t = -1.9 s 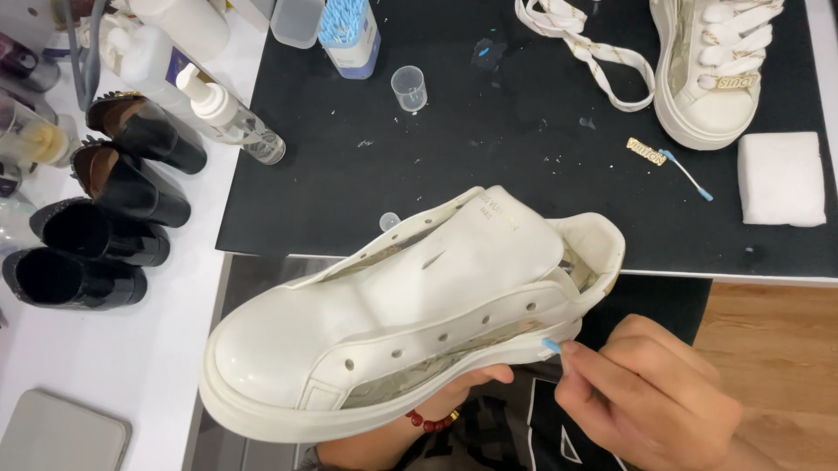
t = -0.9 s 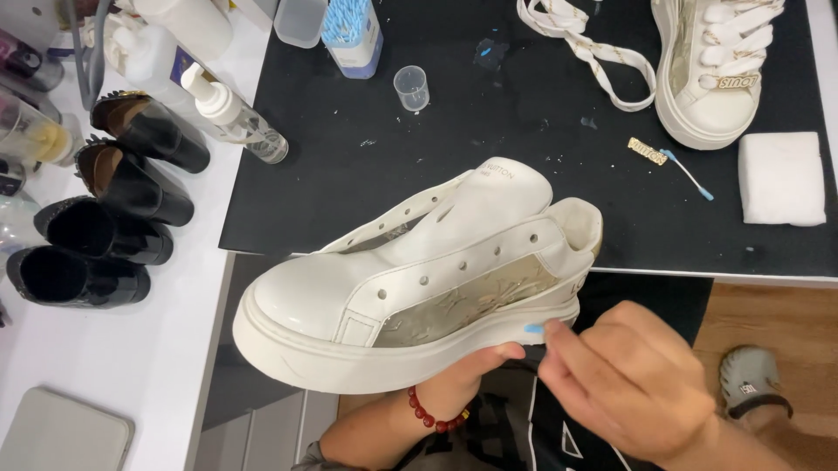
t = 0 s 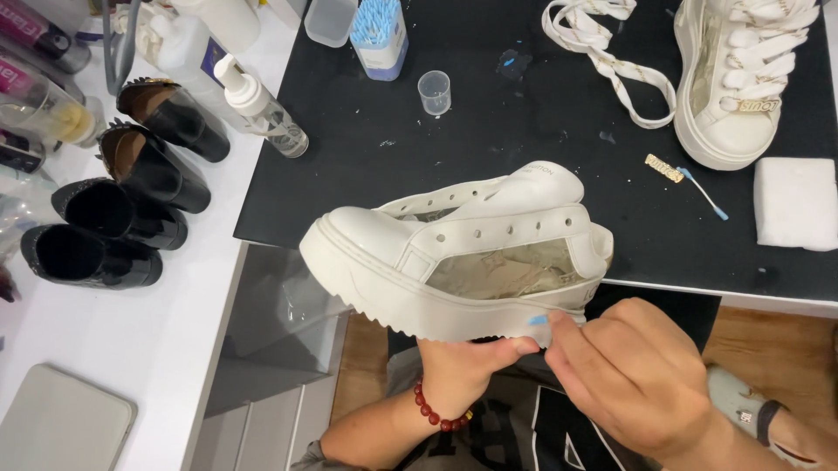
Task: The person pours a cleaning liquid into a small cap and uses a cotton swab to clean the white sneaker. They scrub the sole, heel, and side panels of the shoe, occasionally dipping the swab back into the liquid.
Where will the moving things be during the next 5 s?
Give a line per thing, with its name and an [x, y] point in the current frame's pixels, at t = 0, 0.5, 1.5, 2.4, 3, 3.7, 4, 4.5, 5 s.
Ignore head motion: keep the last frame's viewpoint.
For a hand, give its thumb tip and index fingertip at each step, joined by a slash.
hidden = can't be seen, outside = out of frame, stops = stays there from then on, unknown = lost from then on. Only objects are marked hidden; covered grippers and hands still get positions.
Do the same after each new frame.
unlaced white sneaker with gold heel: [461, 262] [459, 249] [482, 198] [536, 191] stops
blue-tipped cotton swab: [541, 321] [537, 327] [692, 287] [637, 286] [672, 248] [665, 229] [594, 307] [581, 313] [552, 321]
small translucent cap: [408, 220] [408, 220] [408, 220] [408, 220] [408, 220] [475, 284] [521, 319] [535, 323] [531, 321]
left hand: [536, 339]/[510, 296] [524, 326]/[492, 269] [480, 266]/[470, 197] [513, 224]/[544, 229] [420, 230]/[388, 205] [473, 291]/[457, 265] [517, 325]/[502, 307] [531, 326]/[515, 306] [528, 328]/[516, 302]
right hand: [547, 344]/[552, 319] [552, 346]/[549, 320] [713, 297]/[690, 311] [655, 295]/[643, 291] [691, 264]/[683, 261] [666, 242]/[660, 235] [584, 310]/[580, 296] [567, 324]/[565, 313] [548, 326]/[542, 313]

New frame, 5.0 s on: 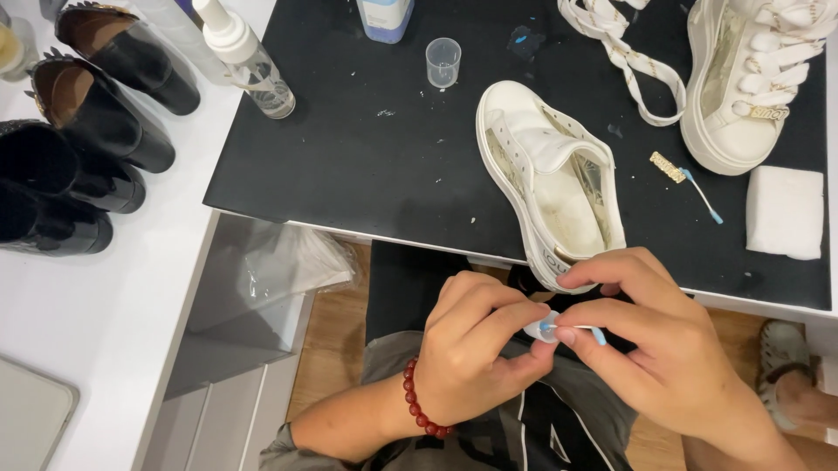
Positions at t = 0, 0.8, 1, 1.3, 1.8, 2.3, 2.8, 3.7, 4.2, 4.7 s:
unlaced white sneaker with gold heel: [551, 184] [551, 184] [551, 184] [551, 184] [551, 184] [563, 169] [595, 18] [589, 28] stops
blue-tipped cotton swab: [574, 328] [579, 310] [614, 290] [689, 272] [702, 287] [739, 239] [758, 53] [683, 92] [642, 101] [644, 95]
small translucent cap: [543, 326] [525, 314] [481, 269] [398, 203] stops
left hand: [547, 334]/[544, 309] [526, 324]/[517, 298] [477, 275]/[464, 255] [409, 216]/[388, 192] [531, 295]/[521, 272] [565, 248]/[559, 168] [641, 82]/outside [639, 81]/outside [642, 81]/outside [641, 81]/outside
right hand: [567, 333]/[564, 320] [571, 319]/[577, 303] [599, 302]/[601, 293] [678, 273]/[670, 274] [699, 290]/[700, 291] [739, 239]/[731, 239] [738, 63]/[737, 57] [649, 103]/[675, 70] [638, 107]/[662, 74] [633, 109]/[658, 74]

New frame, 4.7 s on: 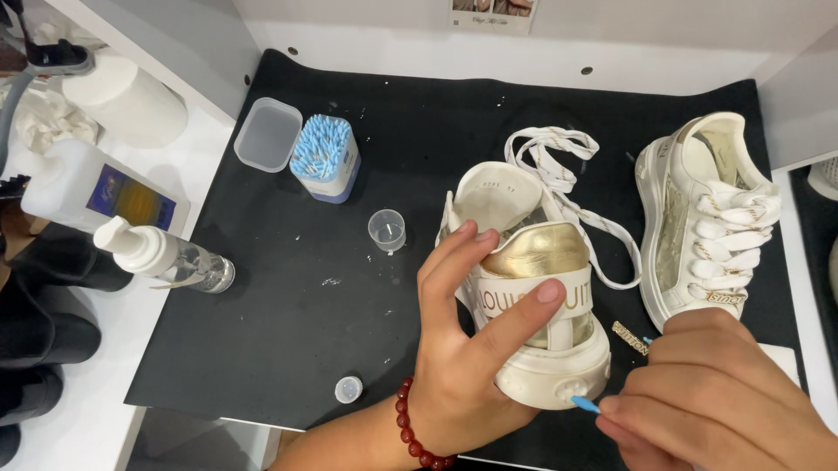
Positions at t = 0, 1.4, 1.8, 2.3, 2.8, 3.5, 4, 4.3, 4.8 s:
blue-tipped cotton swab: [592, 408] [576, 404] stops
left hand: [590, 365]/[559, 290] [578, 370]/[571, 334] [580, 370]/[572, 337] [585, 372]/[577, 340] [584, 372]/[577, 337] [585, 370]/[581, 337] [583, 371]/[576, 342] stops
right hand: [582, 411]/[604, 396] [569, 407]/[590, 388] [574, 408]/[581, 389] [573, 411]/[575, 390] [576, 406]/[588, 394] [601, 413]/[583, 397] [602, 415]/[584, 406] [597, 411]/[582, 396] [591, 415]/[579, 395]

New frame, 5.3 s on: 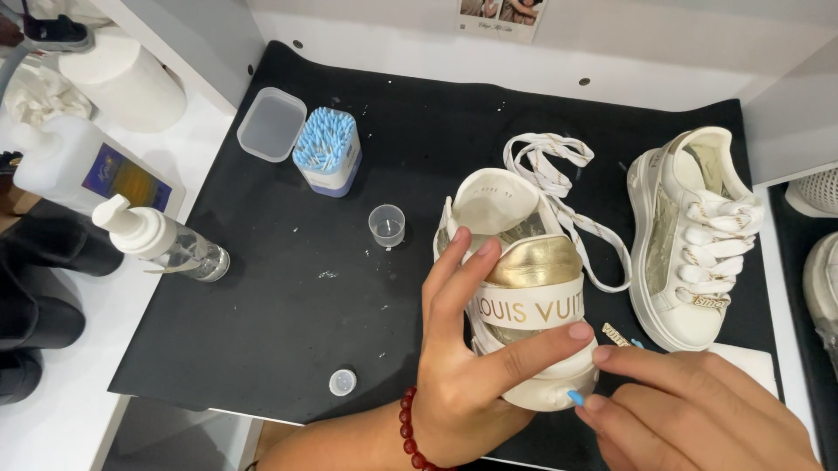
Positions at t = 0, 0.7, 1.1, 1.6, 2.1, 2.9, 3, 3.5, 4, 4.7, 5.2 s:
unlaced white sneaker with gold heel: [521, 283] [520, 285] [517, 283] [519, 281] [519, 280] [513, 282] [513, 283] [505, 282] stops
blue-tipped cotton swab: [577, 399] [568, 400] [568, 394] [566, 392] [570, 388] [583, 391] [579, 393] [601, 427] [610, 414] [604, 429] [557, 393]
left hand: [583, 367]/[581, 334] [583, 367]/[582, 339] [577, 360]/[581, 333] [577, 364]/[581, 333] [575, 359]/[582, 330] [568, 360]/[577, 333] [568, 361]/[577, 335] [567, 361]/[568, 330] [569, 360]/[561, 328] [569, 366]/[564, 331] [570, 363]/[562, 325]
right hand: [593, 412]/[587, 388] [586, 405]/[584, 387] [584, 398]/[586, 385] [580, 394]/[591, 385] [593, 400]/[586, 387] [605, 403]/[595, 388] [602, 403]/[592, 388] [563, 392]/[574, 381] [560, 393]/[570, 376] [571, 396]/[577, 384] [564, 386]/[568, 386]

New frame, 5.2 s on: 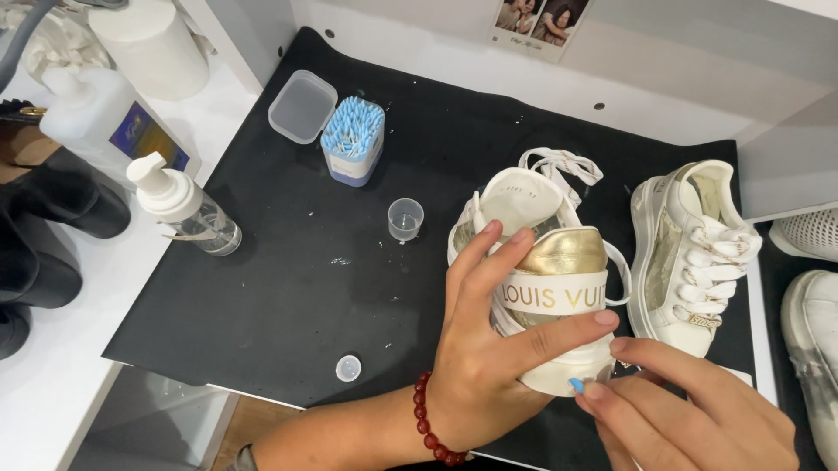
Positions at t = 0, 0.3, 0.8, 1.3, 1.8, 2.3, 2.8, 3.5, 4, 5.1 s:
blue-tipped cotton swab: [583, 390] [576, 389] [583, 387] [580, 393] [598, 437] [611, 432] [595, 401] [625, 438] [644, 435] [595, 440]
left hand: [598, 362]/[605, 321] [595, 363]/[606, 322] [596, 361]/[609, 324] [597, 363]/[612, 327] [599, 362]/[615, 328] [602, 365]/[618, 333] [604, 362]/[615, 332] [609, 360]/[619, 333] [601, 361]/[616, 333] [603, 353]/[611, 321]
right hand: [587, 384]/[597, 383] [588, 386]/[598, 384] [591, 390]/[595, 384] [598, 395]/[596, 386] [588, 414]/[595, 398] [594, 416]/[608, 401] [593, 407]/[611, 399] [598, 400]/[616, 398] [610, 402]/[618, 392] [587, 411]/[597, 406]

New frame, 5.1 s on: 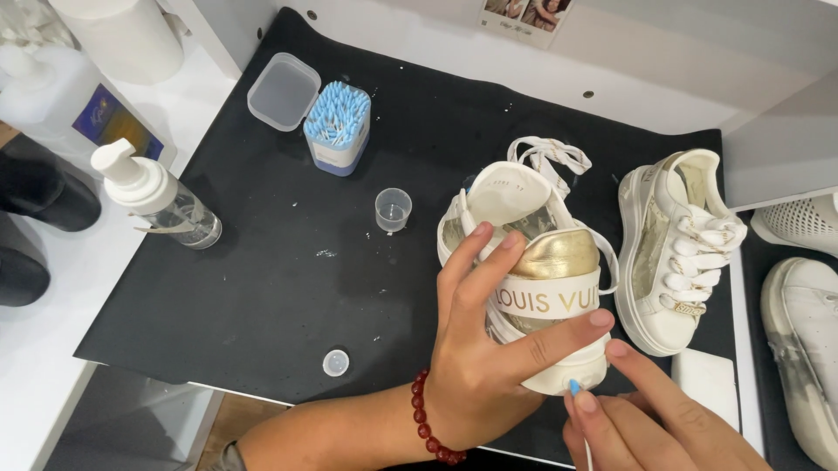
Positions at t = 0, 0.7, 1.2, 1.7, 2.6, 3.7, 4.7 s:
blue-tipped cotton swab: [585, 438] [589, 423] [585, 393] [624, 432] [615, 440] [623, 436] [665, 431]
left hand: [595, 351]/[604, 320] [590, 353]/[600, 322] [586, 349]/[599, 322] [586, 350]/[598, 323] [589, 364]/[612, 336] [594, 370]/[613, 339] [589, 362]/[608, 333]
right hand: [577, 408]/[587, 404] [578, 405]/[595, 398] [584, 393]/[603, 390] [594, 389]/[609, 390] [589, 395]/[602, 390] [597, 401]/[606, 392] [624, 409]/[629, 386]

